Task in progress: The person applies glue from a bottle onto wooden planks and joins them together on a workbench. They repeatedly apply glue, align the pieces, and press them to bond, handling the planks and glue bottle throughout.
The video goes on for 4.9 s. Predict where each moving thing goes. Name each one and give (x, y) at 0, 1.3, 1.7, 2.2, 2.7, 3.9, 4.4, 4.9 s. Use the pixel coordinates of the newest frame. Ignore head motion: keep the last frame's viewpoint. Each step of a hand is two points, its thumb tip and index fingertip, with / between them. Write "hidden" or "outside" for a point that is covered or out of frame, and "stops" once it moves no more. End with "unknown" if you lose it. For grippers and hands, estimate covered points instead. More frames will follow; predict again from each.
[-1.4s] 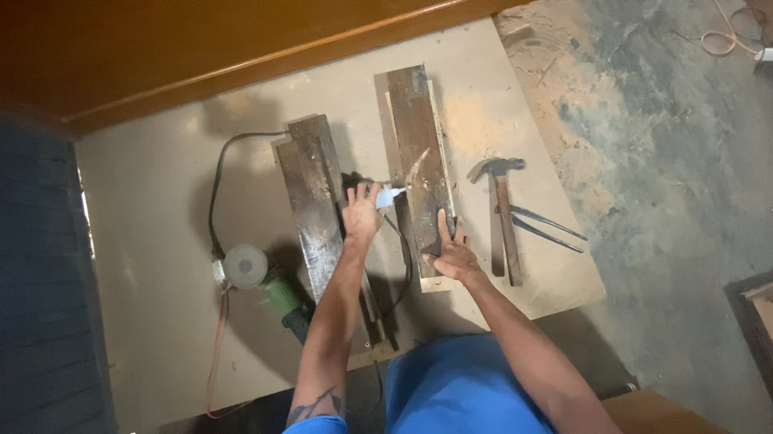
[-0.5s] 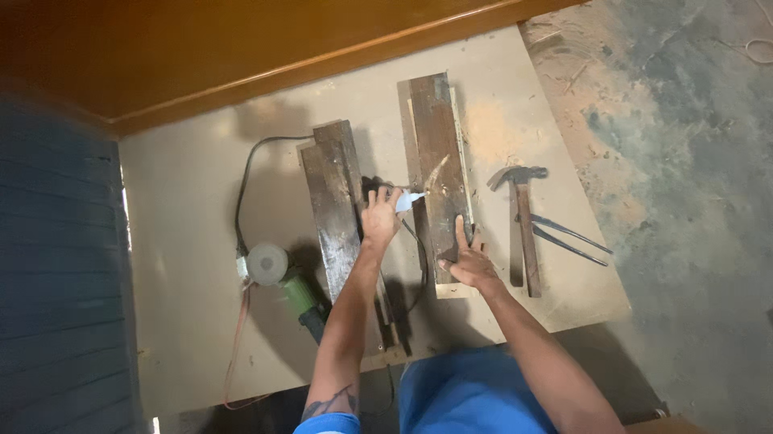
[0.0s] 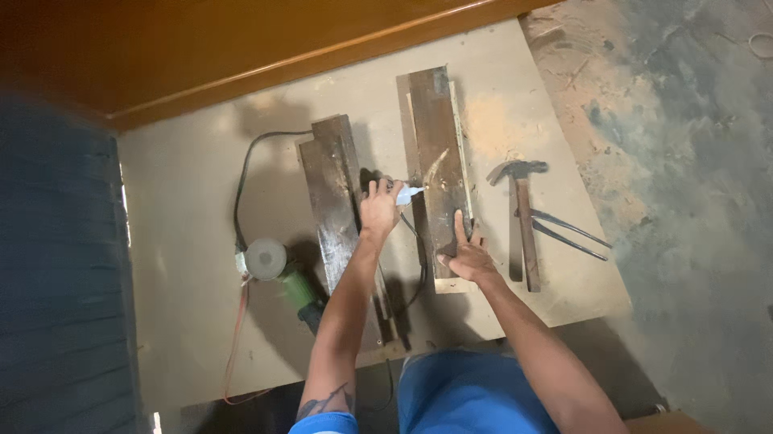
white plastic glue bottle: (405, 195) (395, 209) (394, 250) (407, 282) (402, 272) (388, 292) (394, 293) (399, 295)
left hand: (402, 208)/(401, 188) (408, 211)/(389, 204) (408, 252)/(383, 250) (423, 281)/(397, 276) (418, 274)/(395, 269) (403, 298)/(384, 291) (409, 300)/(390, 291) (413, 301)/(394, 295)
right hand: (440, 255)/(460, 213) (443, 257)/(464, 213) (495, 182)/(494, 163) (480, 147)/(478, 139) (465, 185)/(467, 190) (456, 205)/(467, 176) (451, 200)/(456, 173) (451, 192)/(468, 162)

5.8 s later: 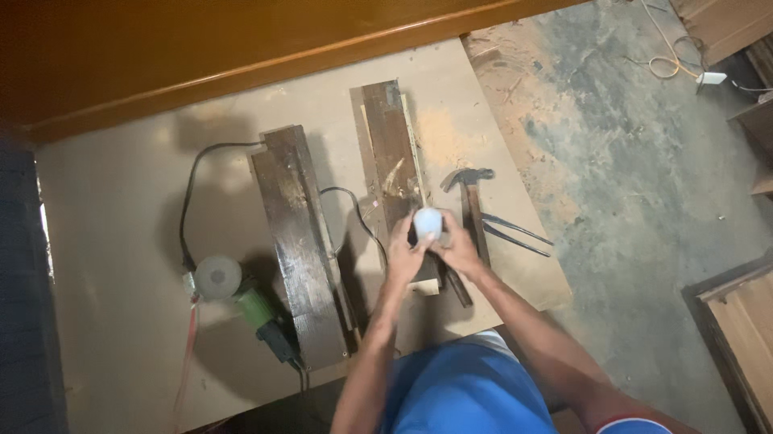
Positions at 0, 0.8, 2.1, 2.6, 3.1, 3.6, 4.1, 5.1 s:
white plastic glue bottle: (428, 224) (445, 199) (444, 198) (445, 197) (443, 197) (443, 197) (440, 197) (451, 195)
left hand: (433, 232)/(410, 215) (436, 259)/(388, 225) (437, 259)/(388, 225) (437, 259)/(389, 226) (437, 258)/(389, 225) (436, 259)/(389, 225) (437, 258)/(387, 225) (435, 255)/(384, 221)
right hand: (424, 243)/(429, 211) (447, 214)/(456, 187) (451, 214)/(453, 186) (451, 216)/(453, 188) (449, 215)/(452, 190) (448, 212)/(453, 184) (444, 207)/(452, 185) (441, 209)/(458, 191)

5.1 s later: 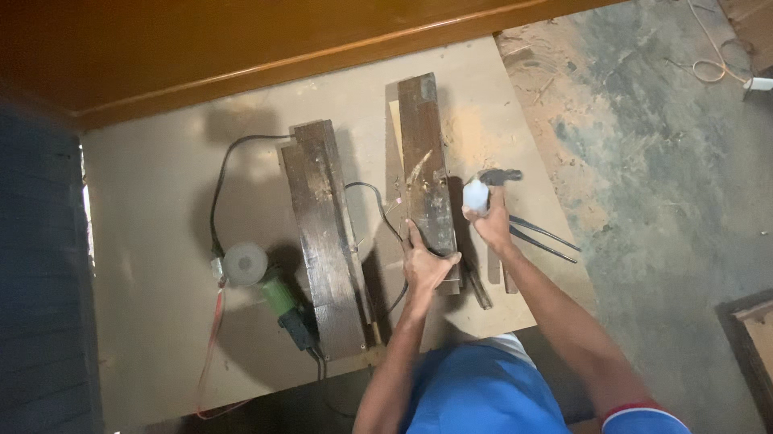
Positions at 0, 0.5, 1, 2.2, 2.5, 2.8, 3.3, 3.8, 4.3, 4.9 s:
white plastic glue bottle: (476, 197) (476, 216) (473, 216) stops
dark brown plank with pale scratch: (426, 172) (422, 165) (416, 167) (383, 196) (367, 203) (334, 217) (314, 223) (321, 236) stops
left hand: (457, 256)/(407, 219) (451, 250)/(404, 215) (443, 241)/(404, 211) (428, 275)/(383, 249) (421, 294)/(372, 263) (394, 309)/(347, 275) (358, 317)/(318, 290) (434, 283)/(402, 273) (416, 257)/(411, 263) (423, 276)/(416, 268)
right hand: (465, 210)/(484, 192) (467, 225)/(485, 209) (468, 232)/(485, 209) (472, 157)/(464, 130) (467, 150)/(466, 140) (466, 147)/(467, 143) (453, 157)/(454, 159) (479, 203)/(480, 209) (509, 294)/(510, 301) (467, 268)/(462, 269)

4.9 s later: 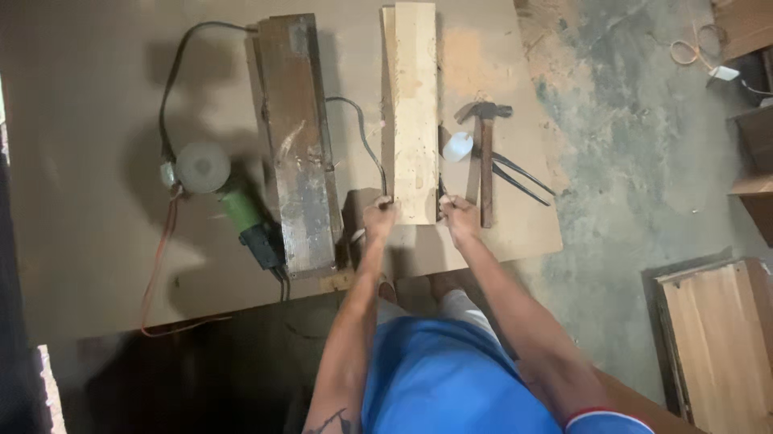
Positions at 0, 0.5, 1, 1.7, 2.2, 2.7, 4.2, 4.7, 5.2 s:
left hand: (398, 204)/(391, 196) (397, 207)/(393, 199) (401, 210)/(394, 202) (412, 211)/(404, 193) (413, 211)/(405, 188) (414, 212)/(407, 189) (408, 219)/(409, 201) (413, 215)/(405, 186) (410, 220)/(403, 192)
right hand: (443, 200)/(438, 201) (407, 196)/(410, 196) (403, 199)/(408, 199) (425, 222)/(416, 200) (425, 233)/(416, 199) (429, 231)/(417, 200) (427, 227)/(414, 202) (437, 218)/(442, 184) (443, 162)/(475, 132)

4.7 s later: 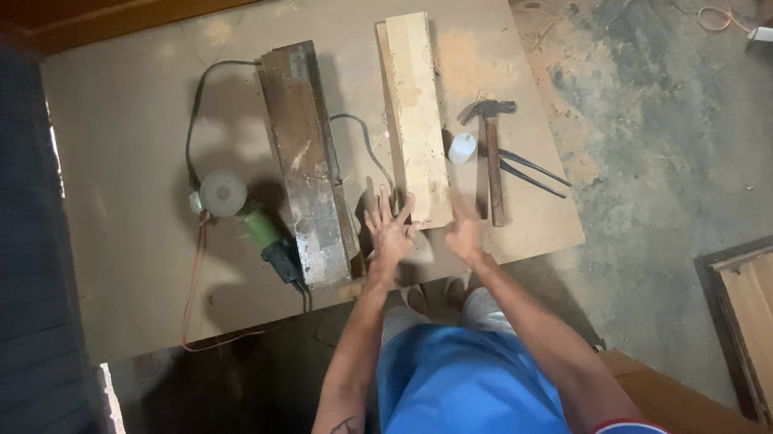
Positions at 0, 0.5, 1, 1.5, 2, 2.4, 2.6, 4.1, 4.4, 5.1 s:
white plastic glue bottle: (461, 148) (462, 149) (463, 187) (440, 245) (432, 247) (398, 244) (390, 235) (385, 226) (384, 227) (475, 215)
left hand: (423, 223)/(412, 195) (421, 227)/(411, 201) (417, 224)/(409, 191) (419, 225)/(413, 200) (416, 222)/(388, 199) (379, 271)/(379, 255) (399, 302)/(389, 279) (402, 312)/(397, 283) (402, 311)/(395, 280) (423, 246)/(409, 237)
right hand: (448, 224)/(449, 189) (449, 168)/(479, 134) (453, 200)/(472, 178) (432, 247)/(444, 238) (427, 246)/(438, 240) (388, 241)/(402, 243) (383, 230)/(396, 236) (387, 216)/(392, 226) (390, 216)/(393, 226) (458, 222)/(486, 210)

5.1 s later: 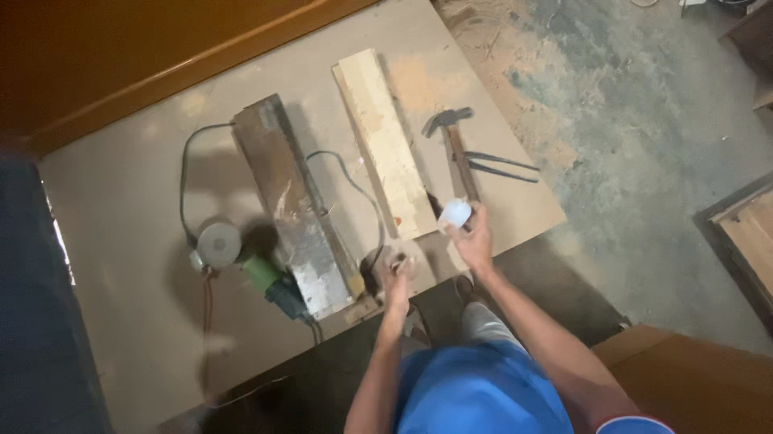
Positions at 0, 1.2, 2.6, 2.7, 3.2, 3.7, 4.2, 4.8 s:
white plastic glue bottle: (455, 215) (437, 154) stops
left hand: (414, 254)/(400, 250) (421, 223)/(391, 240) (426, 231)/(399, 244) (426, 232)/(405, 246) (420, 236)/(400, 241) (422, 226)/(402, 240) stops
right hand: (441, 224)/(465, 209) (440, 108)/(436, 88) (428, 204)/(428, 203) (428, 209)/(429, 208) (429, 207)/(434, 207) (430, 212)/(435, 209) (424, 207)/(433, 201) (424, 202)/(429, 203)

